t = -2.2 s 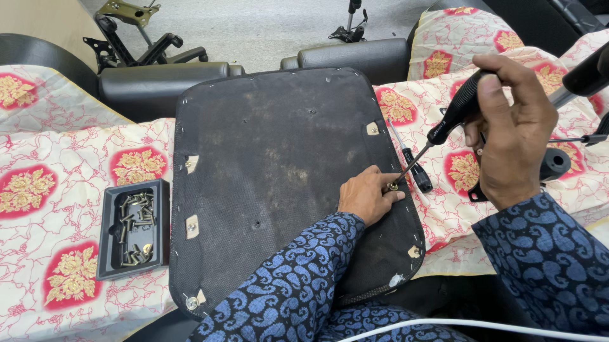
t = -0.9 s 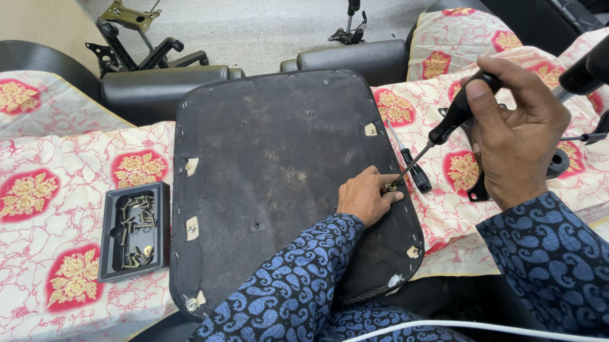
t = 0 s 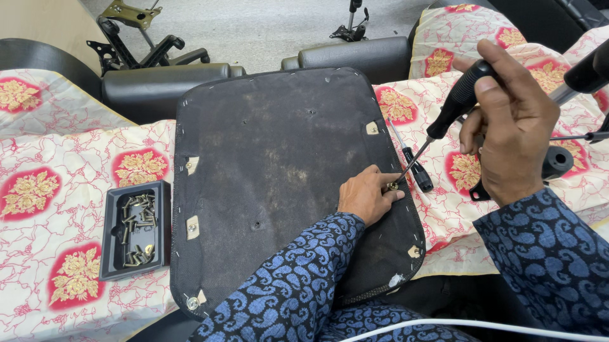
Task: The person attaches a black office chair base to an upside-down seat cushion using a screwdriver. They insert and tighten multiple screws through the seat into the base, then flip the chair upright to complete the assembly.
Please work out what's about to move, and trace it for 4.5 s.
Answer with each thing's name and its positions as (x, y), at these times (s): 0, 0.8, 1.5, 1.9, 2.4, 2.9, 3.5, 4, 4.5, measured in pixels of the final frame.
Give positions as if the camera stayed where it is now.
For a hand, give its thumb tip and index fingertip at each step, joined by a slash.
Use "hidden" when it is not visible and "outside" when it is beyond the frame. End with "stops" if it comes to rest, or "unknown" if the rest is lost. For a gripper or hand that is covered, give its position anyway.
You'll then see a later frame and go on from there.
long black-handled flathead screwdriver: (438, 128) (438, 133) (437, 128) (440, 130) (438, 130) (437, 132) (434, 133) (445, 141) (380, 147)
left hand: (403, 194)/(399, 175) (402, 195)/(398, 176) (402, 194)/(398, 175) (402, 195)/(399, 176) (402, 195)/(398, 176) (402, 195)/(398, 176) (402, 195)/(398, 176) (387, 202)/(371, 158) (328, 194)/(308, 163)
right hand: (482, 90)/(483, 55) (477, 79)/(473, 65) (486, 91)/(486, 59) (493, 95)/(490, 64) (488, 89)/(484, 57) (486, 80)/(480, 55) (468, 93)/(480, 65) (482, 118)/(508, 81) (400, 181)/(423, 170)

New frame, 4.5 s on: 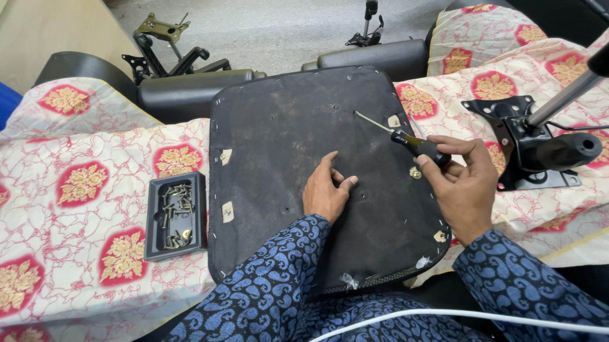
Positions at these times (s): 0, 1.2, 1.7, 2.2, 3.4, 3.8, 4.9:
long black-handled flathead screwdriver: (401, 137) (366, 161) stops
brass screw with washer: hidden hidden hidden hidden (448, 207) (447, 222) (447, 220)
left hand: (354, 181)/(333, 154) (170, 223)/(159, 217) (172, 228)/(167, 223) (171, 223)/(166, 228) (440, 224)/(445, 201) (442, 231)/(446, 209) (453, 222)/(445, 213)
right hand: (423, 161)/(444, 150) (193, 208)/(192, 201) (184, 208)/(179, 206) (185, 210)/(179, 199) (458, 213)/(453, 210) (456, 222)/(451, 223) (370, 180)/(388, 155)

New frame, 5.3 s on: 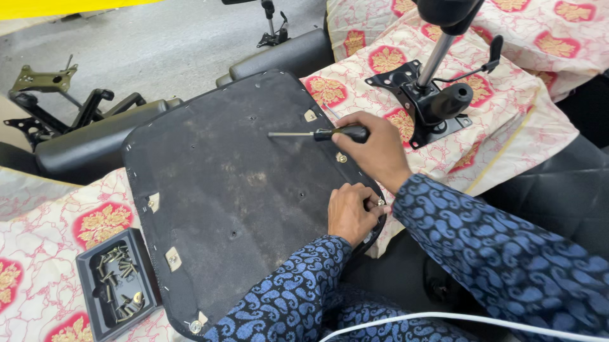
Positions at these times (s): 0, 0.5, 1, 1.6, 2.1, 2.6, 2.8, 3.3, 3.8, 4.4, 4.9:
long black-handled flathead screwdriver: (324, 135) (436, 141) (456, 154) (441, 160) (444, 160) (427, 159) (416, 160) (408, 161) (409, 158) (402, 159) (404, 152)
left hand: (384, 209)/(373, 208) (392, 213)/(379, 211) (389, 210)/(376, 206) (390, 210)/(379, 207) (389, 210)/(379, 207) (389, 212)/(377, 209) (389, 212)/(376, 209) (388, 213)/(376, 209) (392, 213)/(376, 208) (390, 212)/(378, 206) (398, 216)/(382, 205)
right hand: (337, 138)/(342, 126) (465, 125)/(511, 94) (483, 131)/(525, 90) (465, 143)/(492, 98) (476, 143)/(500, 98) (458, 152)/(466, 100) (453, 150)/(448, 98) (443, 148)/(436, 100) (436, 140)/(431, 95) (436, 153)/(426, 88) (432, 141)/(423, 79)

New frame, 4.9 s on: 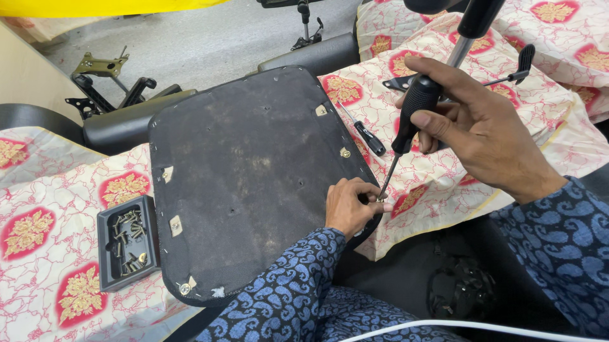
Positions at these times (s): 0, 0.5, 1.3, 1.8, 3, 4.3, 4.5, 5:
long black-handled flathead screwdriver: (402, 144) (411, 146) (424, 153) (409, 152) (414, 156) (394, 137) (389, 134) (389, 134)
right hand: (416, 125)/(411, 64) (412, 129)/(415, 79) (416, 111)/(442, 73) (406, 116)/(416, 77) (435, 110)/(432, 77) (420, 150)/(405, 151) (419, 152)/(414, 155) (372, 143)/(381, 145)

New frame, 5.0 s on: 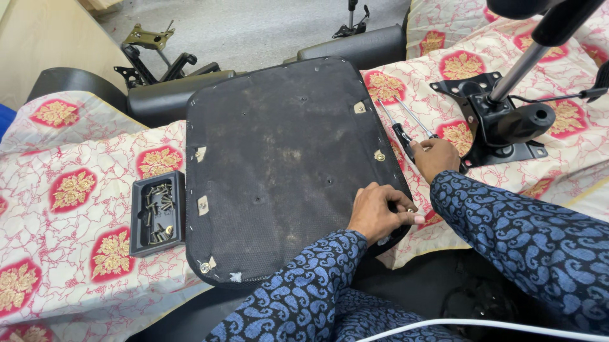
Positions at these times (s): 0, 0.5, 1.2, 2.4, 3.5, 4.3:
shorter black-handled screwdriver: (399, 130) (423, 129) (494, 289) hidden hidden hidden
left hand: (423, 223)/(410, 210) (423, 220)/(412, 207) (420, 218)/(405, 206) (418, 219)/(409, 206) (411, 212)/(406, 205) (420, 223)/(408, 208)
right hand: (411, 145)/(420, 149) (441, 122)/(446, 123) (474, 159)/(511, 124) (449, 170)/(458, 142) (454, 163)/(464, 133) (459, 161)/(465, 132)

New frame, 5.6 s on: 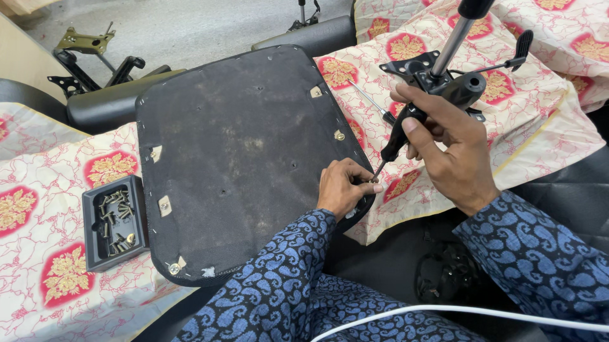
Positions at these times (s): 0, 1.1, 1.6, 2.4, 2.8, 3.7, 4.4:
shorter black-handled screwdriver: (389, 153) (390, 150) (392, 148) (387, 148) (390, 146) (393, 116) (379, 127)
right hand: (410, 127)/(404, 93) (406, 123)/(400, 87) (406, 112)/(405, 91) (399, 119)/(398, 88) (399, 117)/(396, 94) (423, 127)/(424, 125) (403, 146)/(418, 135)

